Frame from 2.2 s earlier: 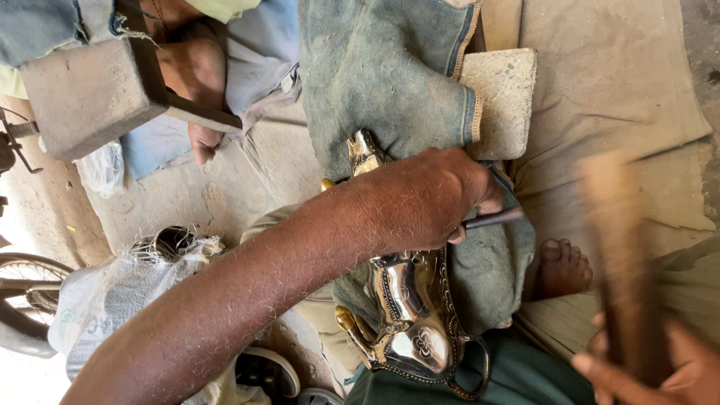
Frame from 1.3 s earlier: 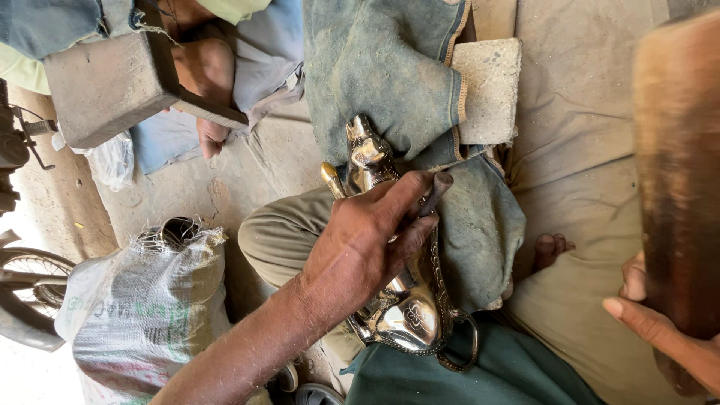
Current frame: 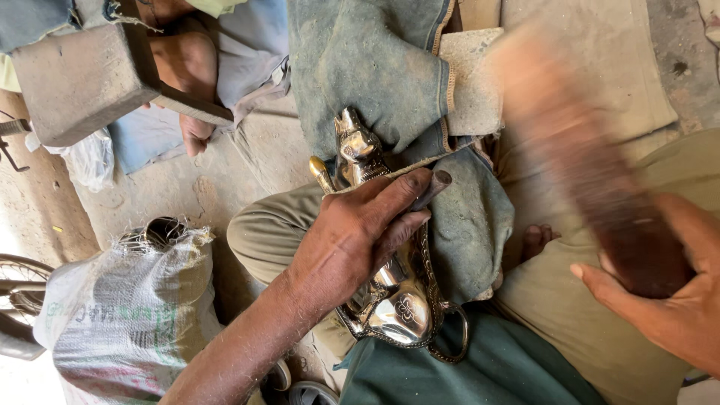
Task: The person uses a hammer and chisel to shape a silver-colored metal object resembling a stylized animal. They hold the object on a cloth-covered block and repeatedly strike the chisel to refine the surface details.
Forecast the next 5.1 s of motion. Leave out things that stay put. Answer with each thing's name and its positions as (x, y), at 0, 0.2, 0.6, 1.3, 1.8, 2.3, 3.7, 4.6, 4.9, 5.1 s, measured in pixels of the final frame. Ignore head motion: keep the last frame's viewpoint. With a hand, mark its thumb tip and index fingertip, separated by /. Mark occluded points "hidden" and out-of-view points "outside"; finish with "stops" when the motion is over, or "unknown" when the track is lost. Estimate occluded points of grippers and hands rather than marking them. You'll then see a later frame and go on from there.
wooden mallet stick: (591, 169) (589, 184) (590, 219) (663, 226) (652, 251) (599, 266) (630, 196) outside (714, 329) (664, 146)
metal chisel: (428, 192) (432, 193) (440, 200) (448, 209) (447, 214) (453, 220) (424, 177) (399, 169) (422, 173) (418, 166)
left hand: (427, 221)/(432, 171) (430, 221)/(438, 173) (435, 231)/(452, 185) (436, 233)/(460, 191) (442, 239)/(477, 196) (440, 242)/(476, 199) (423, 211)/(422, 172) (418, 196)/(418, 160) (428, 197)/(428, 165) (417, 197)/(419, 165)
right hand: (585, 274)/(610, 242) (595, 275)/(622, 247) (597, 291)/(628, 272) (617, 305)/(635, 283) (610, 320)/(635, 289) (618, 330)/(633, 305) (653, 285)/(665, 259) (638, 240)/(630, 260) (632, 253)/(640, 255) (610, 256)/(610, 264)

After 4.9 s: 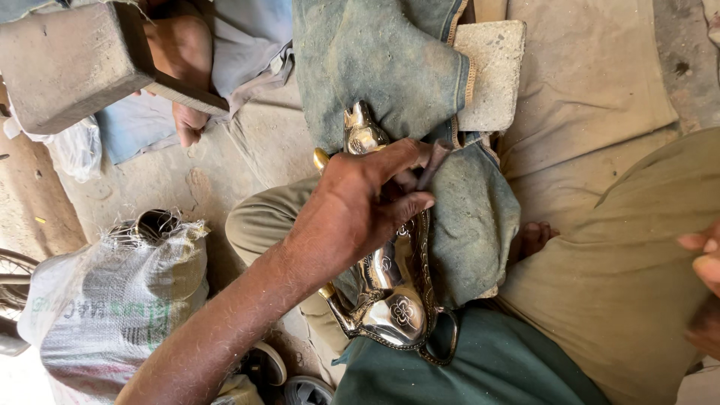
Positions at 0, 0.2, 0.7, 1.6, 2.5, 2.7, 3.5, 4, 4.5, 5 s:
wooden mallet stick: (706, 326) (663, 146) (583, 198) (582, 154) (677, 125) (579, 113) (678, 115) (560, 138) (574, 103) (692, 217)
metal chisel: (430, 169) (425, 162) (437, 165) (431, 161) (420, 158) (419, 157) (414, 160) (410, 163) (409, 166) (407, 170)
left hand: (436, 194)/(436, 161) (424, 193)/(427, 161) (430, 202)/(438, 151) (427, 194)/(430, 149) (415, 195)/(414, 148) (420, 186)/(418, 135) (413, 191)/(409, 147) (412, 192)/(408, 148) (412, 197)/(405, 155) (416, 205)/(409, 158)
right hand: (629, 251)/(636, 253) (607, 254)/(605, 261) (625, 265)/(625, 205) (625, 246)/(625, 192) (611, 221)/(620, 184) (608, 216)/(617, 182) (609, 204)/(614, 162) (620, 212)/(611, 164) (612, 213)/(624, 174) (613, 224)/(641, 211)

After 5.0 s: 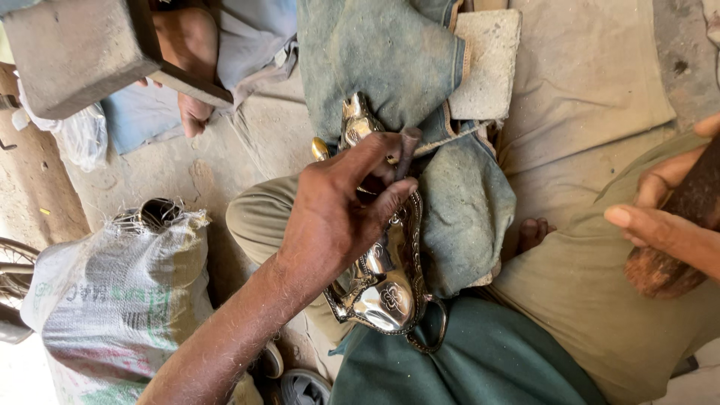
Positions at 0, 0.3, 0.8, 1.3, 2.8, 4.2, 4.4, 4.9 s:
wooden mallet stick: (689, 214) (679, 202) (687, 112) (632, 143) (551, 206) (656, 290) (662, 279) outside
metal chisel: (405, 156) (415, 155) (420, 155) (350, 159) (449, 264) (522, 217) (523, 214) (523, 203)
shiny metal animal figurine: (387, 242) (387, 242) (387, 242) (387, 242) (441, 205) (431, 235) stops
left hand: (413, 191)/(407, 145) (416, 190)/(411, 156) (421, 178)/(426, 149) (368, 192)/(351, 165) (471, 297)/(459, 284) (493, 243)/(551, 208) (494, 241)/(548, 204) (506, 234)/(558, 189)
right hand: (610, 220)/(639, 208) (599, 217)/(618, 193) (593, 214)/(616, 179) (587, 243)/(606, 217) (554, 285)/(584, 242) (652, 358)/(665, 313) (670, 365)/(688, 315) (672, 323)/(694, 288)

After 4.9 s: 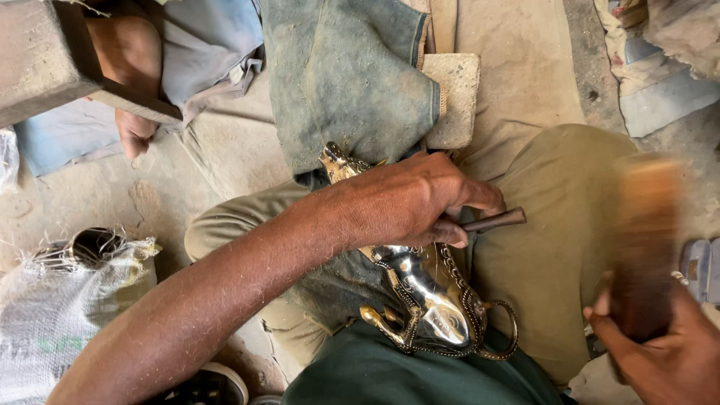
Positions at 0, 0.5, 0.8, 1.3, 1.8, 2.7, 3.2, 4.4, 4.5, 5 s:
wooden mallet stick: (645, 253) (597, 250) (627, 241) (590, 248) (678, 270) (606, 235) (681, 293) (620, 306) (647, 310) outside
metal chisel: (486, 223) (486, 218) (486, 216) (487, 214) (486, 213) (484, 210) (476, 225) (491, 248) (491, 248) (494, 254)
left hand: (473, 252)/(514, 210) (466, 245)/(501, 201) (462, 243)/(500, 201) (466, 244)/(506, 198) (478, 243)/(525, 188) (463, 239)/(498, 188) (472, 251)/(510, 206) (462, 261)/(514, 231) (462, 262)/(516, 232) (465, 265)/(518, 235)
right hand: (601, 314)/(616, 283) (605, 316)/(614, 287) (610, 303)/(623, 278) (604, 312)/(606, 278) (612, 288)/(627, 287) (608, 298)/(621, 264) (629, 291)/(660, 269) (588, 348)/(617, 309) (594, 335)/(625, 307) (591, 345)/(617, 323)

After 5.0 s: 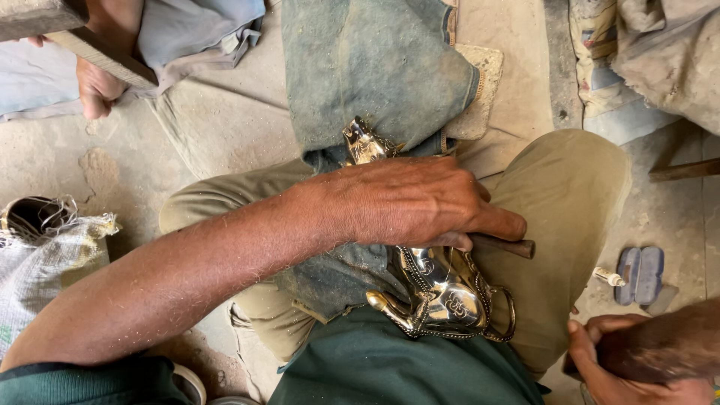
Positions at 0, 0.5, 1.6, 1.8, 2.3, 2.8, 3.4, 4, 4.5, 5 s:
wooden mallet stick: (669, 343) (675, 364) (664, 384) (636, 336) (667, 398) (572, 328) (647, 393) (570, 329) (590, 333) (639, 401)
left hand: (470, 254)/(522, 227) (464, 256)/(519, 233) (470, 264)/(529, 245) (460, 259)/(515, 241) (464, 264)/(526, 248) (464, 265)/(516, 252) (463, 265)/(523, 252) (462, 264)/(509, 248) (463, 266)/(518, 257) (461, 263)/(515, 255)
right hand: (559, 336)/(582, 315) (584, 336)/(604, 333) (592, 331)/(631, 337) (587, 354)/(615, 350) (596, 345)/(616, 359) (567, 350)/(588, 352) (604, 342)/(640, 350) (556, 353)/(576, 348) (549, 343)/(571, 343) (589, 364)/(601, 380)

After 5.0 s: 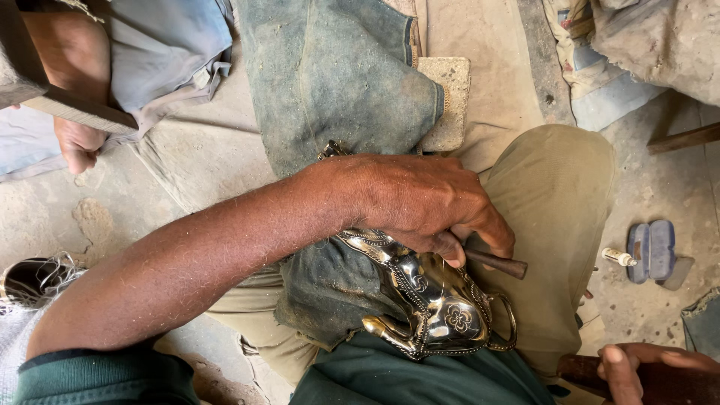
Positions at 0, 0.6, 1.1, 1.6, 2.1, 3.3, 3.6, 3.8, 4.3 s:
wooden mallet stick: (664, 382) (633, 279) (602, 249) (570, 247) (533, 259) (612, 309) (616, 311) (548, 244) (578, 238)
metal chisel: (491, 261) (503, 219) (473, 210) (472, 213) (469, 214) (473, 212) (474, 211) (472, 213) (338, 206)
left hand: (457, 275)/(511, 260) (476, 250)/(520, 206) (455, 235)/(486, 189) (457, 244)/(489, 203) (458, 233)/(486, 194) (453, 242)/(495, 199) (454, 241)/(493, 197) (456, 237)/(487, 196) (328, 214)/(340, 195)
right hand: (608, 349)/(623, 364) (580, 335)/(594, 303) (557, 311)/(568, 283) (547, 309)/(561, 284) (535, 336)/(542, 300) (616, 261)/(622, 277) (584, 300)/(586, 268) (556, 315)/(561, 281) (533, 301)/(534, 276)

